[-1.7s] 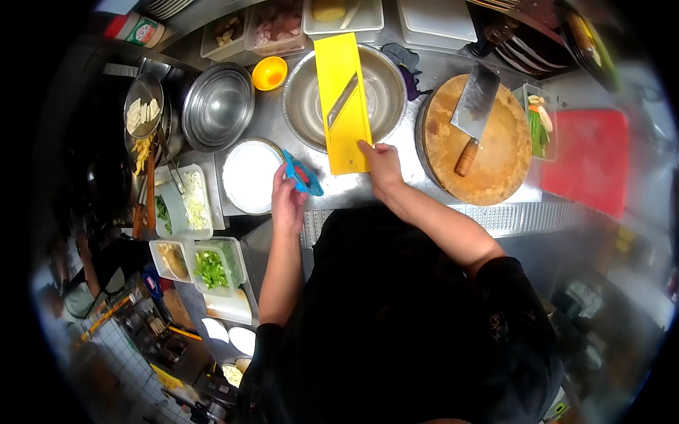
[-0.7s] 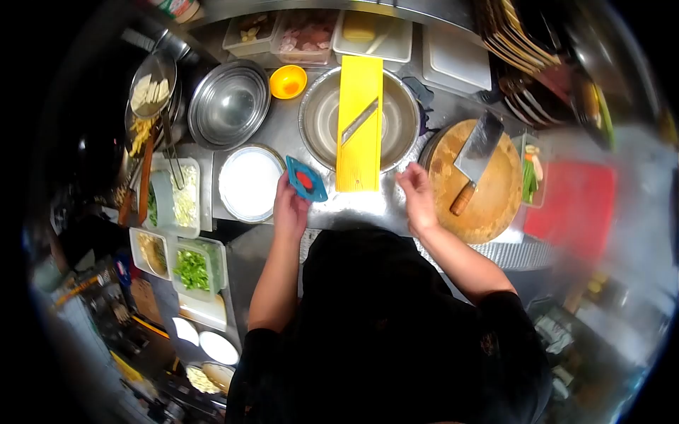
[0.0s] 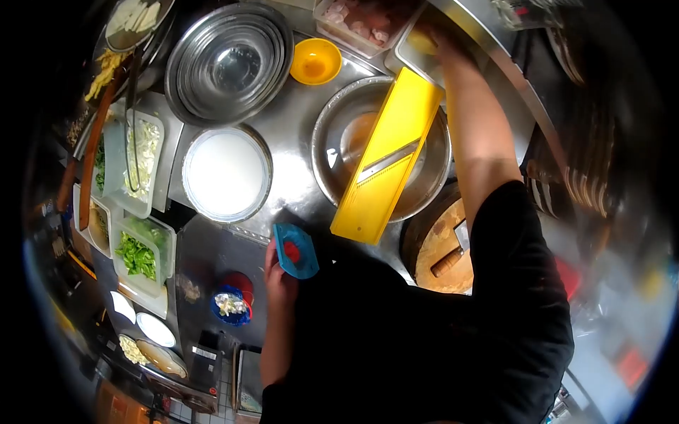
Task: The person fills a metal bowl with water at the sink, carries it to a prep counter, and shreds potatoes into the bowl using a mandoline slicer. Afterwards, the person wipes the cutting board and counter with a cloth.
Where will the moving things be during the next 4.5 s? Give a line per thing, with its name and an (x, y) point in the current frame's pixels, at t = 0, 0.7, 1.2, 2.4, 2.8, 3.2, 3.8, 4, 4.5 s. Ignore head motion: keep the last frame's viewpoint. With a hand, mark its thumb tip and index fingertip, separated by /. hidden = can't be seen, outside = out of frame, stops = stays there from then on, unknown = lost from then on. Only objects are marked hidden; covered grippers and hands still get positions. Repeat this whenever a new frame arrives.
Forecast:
yellow mandoline slicer: (387, 159) (387, 159) (387, 159) (387, 159) (387, 159) (394, 152) (392, 155) (394, 150) (397, 150)
blue hand guard with red knob: (295, 251) (297, 220) (420, 220) (389, 233) (407, 234) (410, 222) (430, 172) (409, 211) (399, 227)
peeled potato: (422, 40) (468, 99) (450, 206) (386, 236) (428, 206) (425, 198) (443, 159) (425, 182) (410, 196)
left hand: (286, 262)/(282, 234) (303, 242)/(287, 201) (414, 238)/(429, 188) (387, 247)/(396, 205) (402, 250)/(415, 217) (416, 224)/(421, 203) (436, 173)/(443, 154) (411, 211)/(422, 191) (402, 223)/(412, 202)
right hand: (423, 25)/(430, 19) (486, 94)/(460, 84) (461, 209)/(444, 178) (419, 216)/(381, 194) (402, 248)/(364, 248) (391, 228)/(358, 209) (391, 226)/(354, 209) (391, 225)/(357, 207) (398, 225)/(361, 209)

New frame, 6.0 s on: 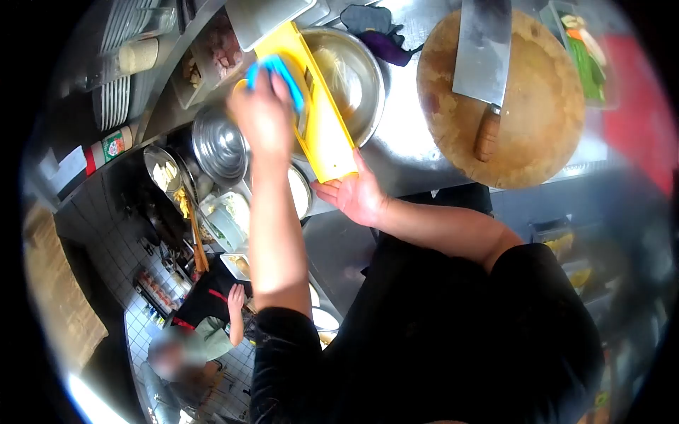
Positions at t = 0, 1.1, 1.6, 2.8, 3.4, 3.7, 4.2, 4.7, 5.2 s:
yellow mandoline slicer: (311, 103) (316, 103) (316, 102) (308, 95) (309, 87) (311, 91) (316, 102) stops
blue hand guard with red knob: (275, 83) (291, 105) (294, 113) (319, 157) (301, 115) (296, 108) (284, 78) (277, 58) (275, 51)
peeled potato: (282, 57) (299, 81) (302, 89) (322, 124) (306, 92) (300, 83) hidden hidden hidden
left hand: (278, 81)/(265, 76) (294, 100)/(280, 92) (295, 107)/(280, 96) (316, 141)/(300, 125) (303, 113)/(287, 102) (296, 103)/(284, 93) (288, 75)/(275, 70) (283, 63)/(272, 59) (281, 58)/(264, 59)
right hand: (357, 148)/(320, 161) (358, 148)/(324, 156) (362, 147)/(327, 154) (363, 145)/(331, 145) (363, 143)/(331, 143) (361, 145)/(330, 148) stops

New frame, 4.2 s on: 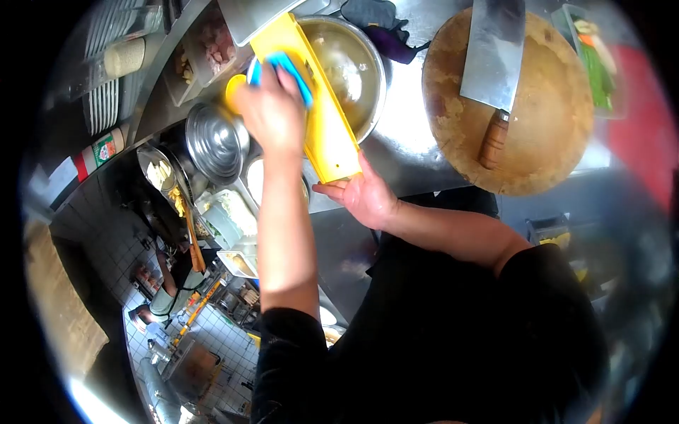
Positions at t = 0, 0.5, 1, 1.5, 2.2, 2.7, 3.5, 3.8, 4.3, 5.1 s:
yellow mandoline slicer: (315, 103) (313, 99) (311, 98) (312, 99) (304, 88) (309, 86) (318, 90) (306, 83) (318, 95) (303, 77)
blue hand guard with red knob: (280, 77) (272, 56) (270, 48) (270, 42) (313, 135) (299, 104) (301, 90) (310, 110) (297, 85) (309, 99)
peeled potato: hidden hidden hidden hidden (317, 108) (300, 79) (306, 83) (308, 84) hidden hidden
left hand: (284, 74)/(270, 68) (279, 61)/(267, 56) (276, 56)/(258, 57) (274, 42)/(262, 41) (314, 124)/(298, 112) (303, 100)/(289, 92) (302, 88)/(289, 77) (311, 103)/(296, 90) (301, 81)/(288, 74) (310, 97)/(296, 85)

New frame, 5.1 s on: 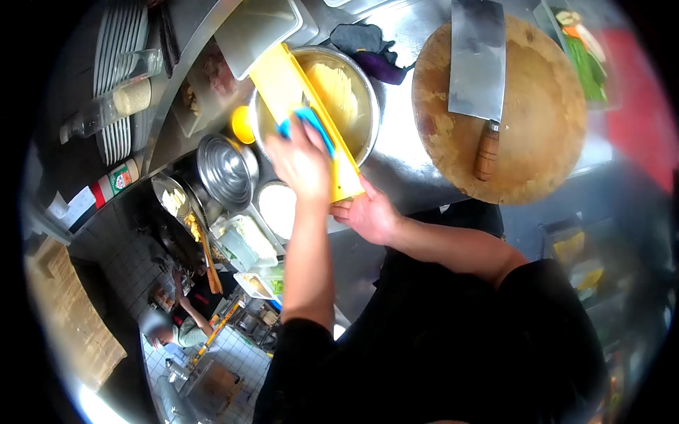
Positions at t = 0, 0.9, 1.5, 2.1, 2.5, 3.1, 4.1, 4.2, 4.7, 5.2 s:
yellow mandoline slicer: (300, 108) (304, 119) (304, 120) (303, 114) (304, 119) (304, 121) (304, 121) (305, 120) (304, 122) (306, 130)
blue hand guard with red knob: (307, 129) (329, 172) (334, 172) (318, 140) (329, 162) (332, 167) (332, 162) (329, 155) (333, 163) (263, 98)
left hand: (307, 128)/(294, 118) (330, 153)/(318, 150) (334, 158)/(321, 155) (320, 136)/(307, 136) (327, 147)/(313, 145) (332, 153)/(320, 153) (332, 151)/(318, 147) (330, 146)/(317, 143) (333, 151)/(319, 147) (240, 98)/(240, 96)
right hand: (360, 175)/(332, 179) (363, 174)/(332, 177) (366, 173)/(334, 178) (361, 174)/(329, 181) (364, 172)/(330, 181) (369, 169)/(330, 182) (370, 169)/(328, 187) (373, 166)/(329, 184) (371, 167)/(329, 186) (365, 176)/(336, 194)

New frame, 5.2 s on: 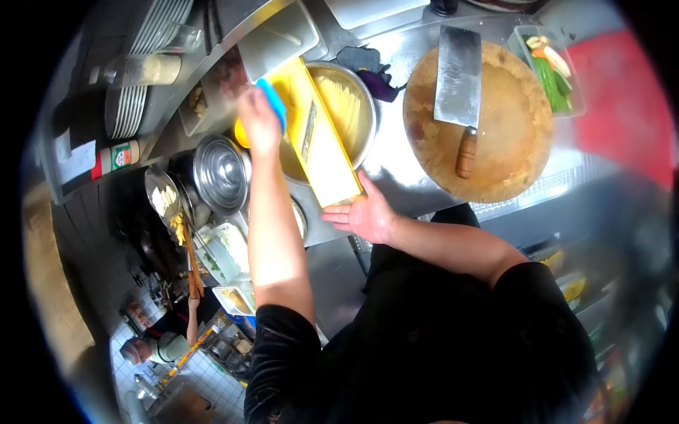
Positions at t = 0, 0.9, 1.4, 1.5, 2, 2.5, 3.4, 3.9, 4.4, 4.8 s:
yellow mandoline slicer: (311, 129) (312, 173) (279, 194) (275, 199) (267, 218) (283, 223) (249, 237) (226, 190) (229, 185) (225, 177)
blue hand guard with red knob: (271, 104) (319, 194) hidden hidden hidden (309, 186) stops
left hand: (259, 92)/(258, 91) (295, 218)/(301, 208) (292, 240)/(287, 223) (283, 249)/(276, 231) (273, 275)/(265, 255) (299, 251)/(292, 237) (246, 261)/(246, 245) (202, 205)/(211, 197) (190, 182)/(207, 180) (187, 186)/(204, 182)
right hand: (361, 172)/(331, 193) (361, 206)/(358, 204) (321, 232)/(328, 223) (322, 197)/(331, 173) (282, 131)/(279, 107) (268, 89)/(264, 81) (341, 126)/(347, 133) (329, 125)/(330, 135) (169, 173)/(198, 179) (250, 145)/(266, 155)

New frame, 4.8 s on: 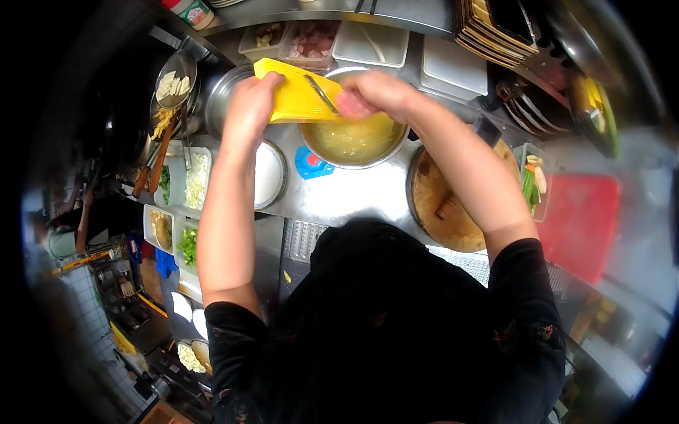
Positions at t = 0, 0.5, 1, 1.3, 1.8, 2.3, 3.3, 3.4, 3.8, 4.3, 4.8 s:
yellow mandoline slicer: (307, 95) (299, 99) (313, 101) (313, 101) (332, 116) (354, 131) (366, 93) (382, 99) (568, 171) (549, 218) (546, 225)
left hand: (276, 75)/(281, 86) (266, 82)/(270, 90) (281, 82)/(285, 90) (281, 84)/(286, 91) (304, 169)/(302, 159) (348, 199)/(349, 183) (356, 170)/(327, 114) (360, 175)/(337, 109) (368, 168)/(339, 110) (386, 180)/(366, 129) (392, 182)/(372, 133)
right hand: (343, 91)/(343, 107) (360, 133)/(362, 142) (291, 33)/(294, 59) (303, 37)/(306, 57) (391, 105)/(385, 117) (385, 113)/(382, 121) (359, 124)/(381, 72) (362, 130)/(377, 69) (512, 186)/(554, 143) (518, 225)/(546, 210) (515, 227)/(538, 211)

